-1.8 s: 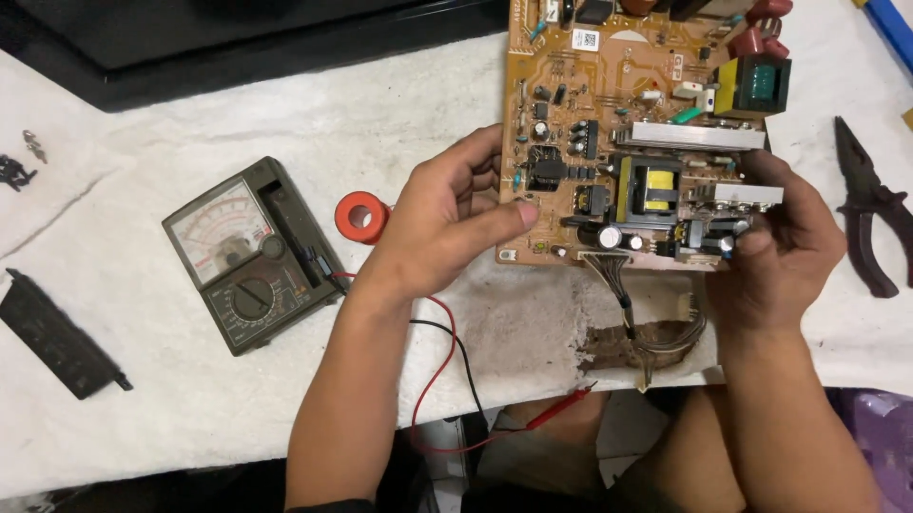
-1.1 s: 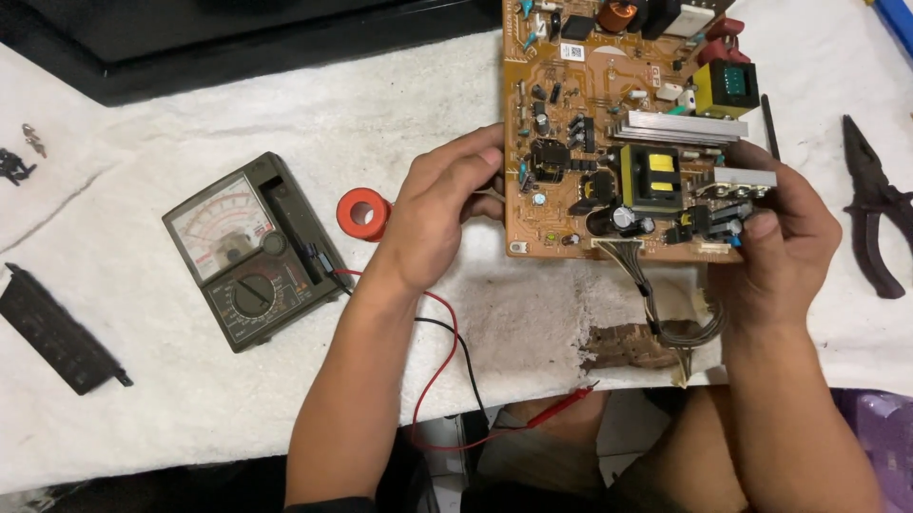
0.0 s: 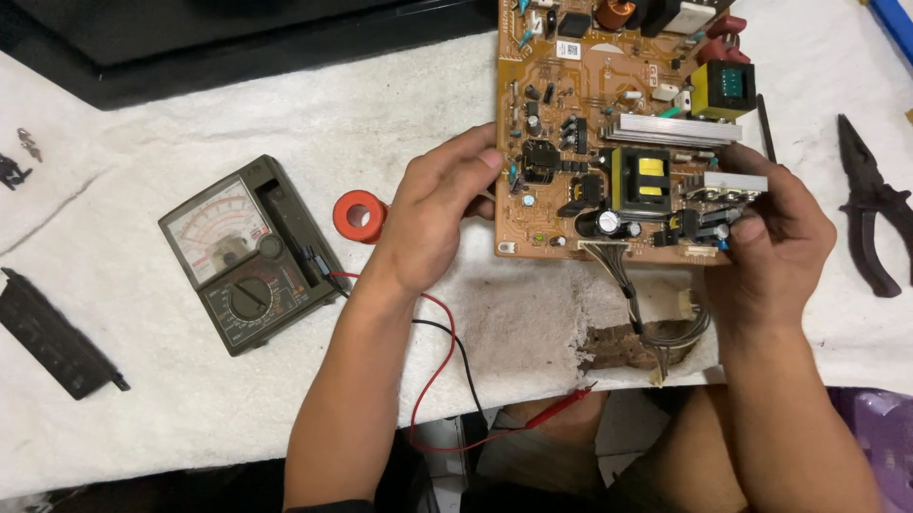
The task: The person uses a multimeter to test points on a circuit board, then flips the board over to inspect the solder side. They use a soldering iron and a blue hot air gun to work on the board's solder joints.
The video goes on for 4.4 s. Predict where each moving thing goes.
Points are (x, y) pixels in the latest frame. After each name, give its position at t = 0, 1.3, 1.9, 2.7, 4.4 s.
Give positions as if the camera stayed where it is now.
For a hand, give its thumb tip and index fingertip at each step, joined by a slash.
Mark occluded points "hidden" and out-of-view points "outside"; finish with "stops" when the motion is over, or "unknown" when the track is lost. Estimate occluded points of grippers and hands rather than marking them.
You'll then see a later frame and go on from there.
green and brown circuit board: (625, 121) (643, 108) (641, 111) (626, 124) (598, 171)
red solder wire spool: (358, 217) (358, 217) (358, 217) (358, 217) (373, 238)
left hand: (498, 156)/(533, 136) (532, 171)/(530, 111) (536, 172)/(533, 115) (551, 188)/(598, 162) (374, 234)/(357, 218)
right hand: (742, 228)/(735, 153) (694, 226)/(753, 165) (694, 231)/(751, 167) (870, 194)/(783, 104) outside

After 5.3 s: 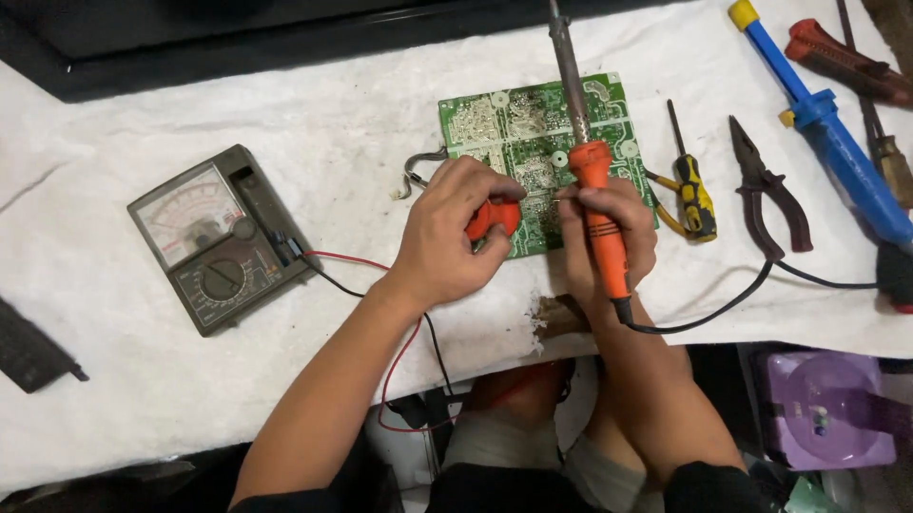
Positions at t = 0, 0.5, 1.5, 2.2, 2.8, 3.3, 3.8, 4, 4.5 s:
red solder wire spool: (494, 218) (455, 202) hidden hidden hidden hidden hidden hidden hidden
orange-handled soldering iron: (592, 171) (620, 207) (599, 297) (596, 303) (597, 304) (594, 305) (594, 308) stops
left hand: (505, 221)/(520, 194) (476, 188)/(477, 173) (480, 190)/(476, 203) (477, 189)/(478, 199) (482, 198)/(479, 205) (483, 199)/(482, 206) (491, 202)/(485, 212) (492, 208)/(487, 212) (497, 214)/(491, 217)
right hand: (564, 196)/(582, 195) (614, 258)/(624, 215) (613, 334)/(613, 306) (604, 344)/(608, 314) (606, 339)/(610, 313) (603, 341)/(605, 320) (605, 342)/(603, 323) (605, 344)/(603, 324) (613, 347)/(605, 324)

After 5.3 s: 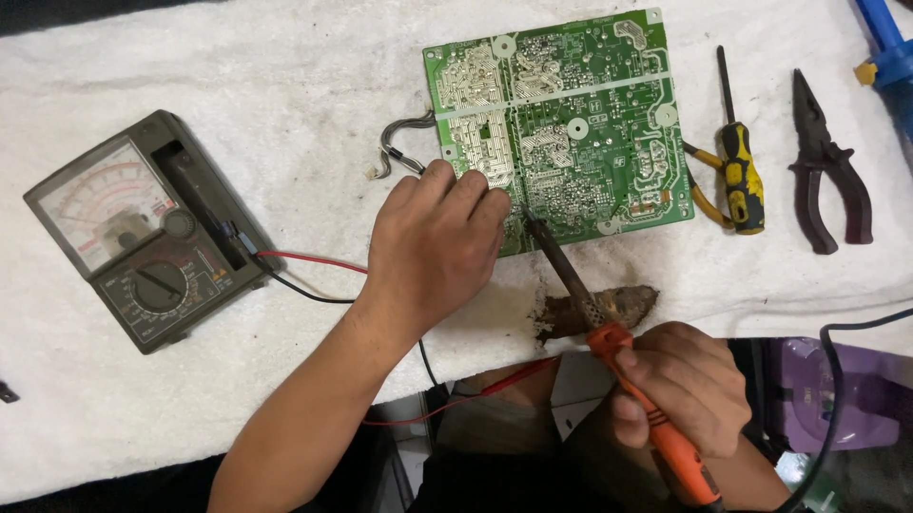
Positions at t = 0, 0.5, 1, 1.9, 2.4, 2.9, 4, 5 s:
orange-handled soldering iron: (615, 346) (614, 348) (656, 334) (624, 324) (622, 323) (620, 325) (627, 339) (632, 347)
left hand: (492, 205)/(489, 210) (485, 191)/(483, 202) (477, 165)/(477, 162) (500, 173)/(507, 164) (506, 174)/(513, 160) (511, 169)/(515, 170) (504, 181)/(524, 178) (508, 190)/(531, 192)
right hand: (630, 398)/(624, 362) (632, 403)/(624, 366) (671, 395)/(663, 343) (645, 384)/(641, 341) (636, 378)/(631, 340) (633, 379)/(634, 344) (639, 400)/(644, 356) (651, 400)/(649, 362)

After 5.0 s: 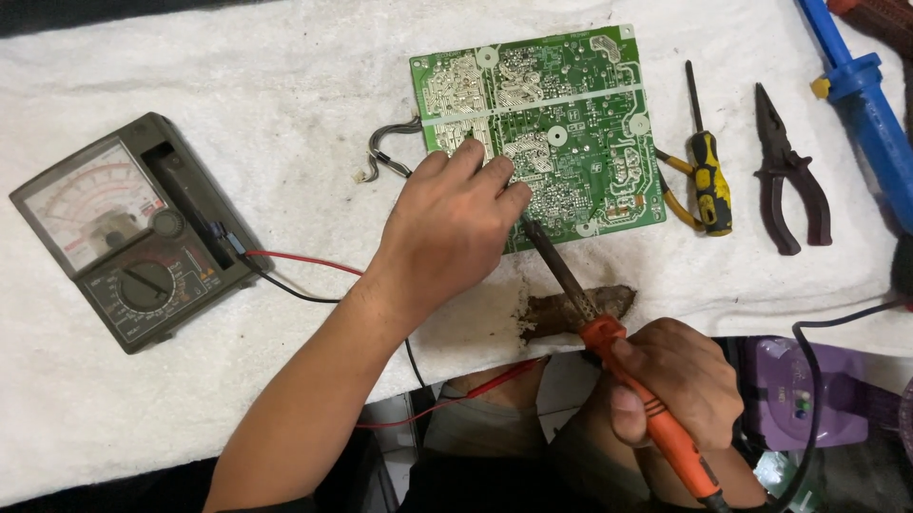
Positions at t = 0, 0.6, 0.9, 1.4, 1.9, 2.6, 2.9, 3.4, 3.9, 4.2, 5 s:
red solder wire spool: hidden hidden hidden (293, 106) (278, 121) stops
orange-handled soldering iron: (606, 339) (617, 341) (614, 340) outside outside (821, 429) outside (660, 465) (591, 350) (579, 328) (569, 332)
blue desoldering pump: (862, 94) (862, 94) (862, 94) (862, 94) outside (306, 504) (492, 508) (518, 475) (309, 7) (392, 65) (427, 88)
left hand: (489, 192)/(512, 194) (397, 118)/(399, 117) (315, 101)/(295, 78) (337, 72)/(249, 31) (479, 264)/(436, 172) outside outside/(487, 481) outside/(522, 480) outside/(337, 19) outside (302, 9)/(365, 23)
right hand: (624, 388)/(622, 353) (639, 397)/(632, 360) (635, 392)/(631, 354) outside outside outside outside outside/(685, 449) (605, 415)/(609, 349) (601, 388)/(605, 340) (592, 383)/(591, 341)

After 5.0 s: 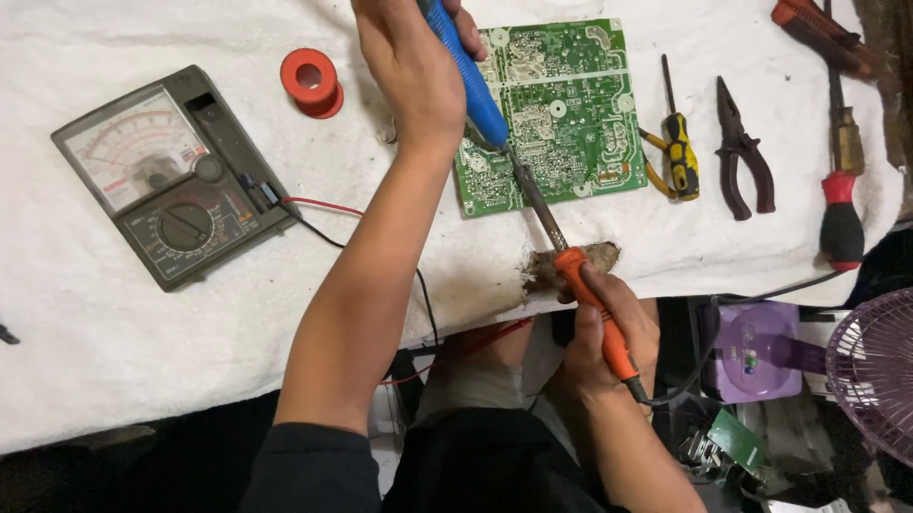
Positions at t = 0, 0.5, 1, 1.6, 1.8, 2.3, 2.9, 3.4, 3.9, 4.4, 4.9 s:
orange-handled soldering iron: (572, 266) (571, 269) (699, 291) (557, 416) (598, 330) (580, 300) (576, 280) (577, 279) (578, 280) (579, 279) (591, 284)
blue desoldering pump: (456, 57) (449, 49) (318, 89) (500, 453) (528, 410) (379, 58) (397, 43) (397, 42) (401, 43) (408, 42) (396, 55)
left hand: outside outside (298, 117)/(385, 39) (543, 450)/(544, 418) (545, 432)/(536, 378) (297, 24)/outside (326, 25)/outside (330, 21)/outside (337, 24)/outside (355, 31)/outside (376, 51)/(397, 12)
right hand: (592, 305)/(589, 275) (590, 306)/(586, 278) (729, 340)/(724, 294) (623, 510)/(565, 437) (655, 432)/(600, 348) (595, 350)/(591, 296) (595, 334)/(588, 287) (594, 331)/(590, 285) (599, 330)/(591, 285) (602, 326)/(595, 285) (619, 339)/(601, 287)

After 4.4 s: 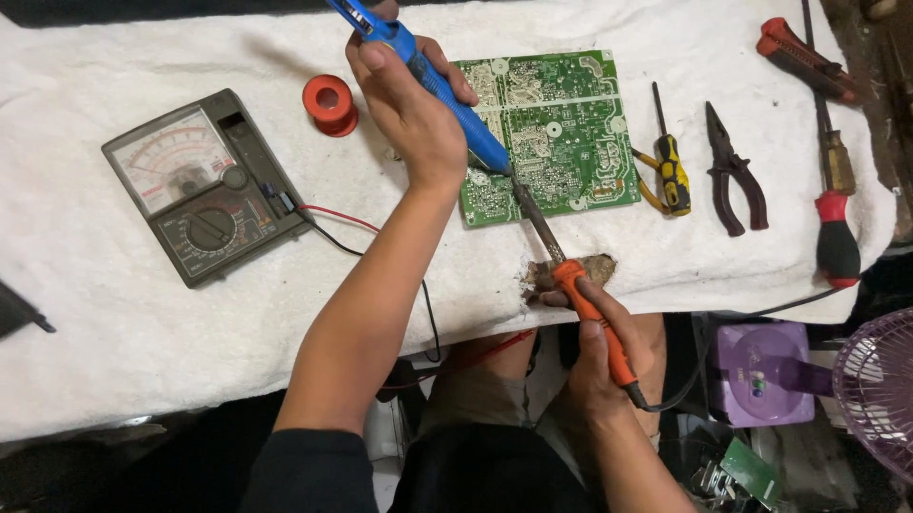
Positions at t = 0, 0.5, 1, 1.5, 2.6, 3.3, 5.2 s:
orange-handled soldering iron: (571, 278) (581, 280) (706, 286) (634, 305) (570, 276) (577, 278) (572, 284)
blue desoldering pump: (415, 63) (405, 72) (522, 436) (526, 423) (431, 68) (456, 81) (433, 109)
left hand: (368, 50)/(400, 21) (385, 65)/(404, 35) (530, 466)/(523, 424) (531, 470)/(528, 403) (373, 32)/(419, 29) (452, 89)/(447, 41) (375, 54)/(413, 73)
right hand: (591, 321)/(586, 284) (605, 331)/(591, 284) (786, 369)/(723, 295) (692, 377)/(660, 325) (588, 321)/(588, 283) (593, 321)/(589, 282) (590, 328)/(590, 291)

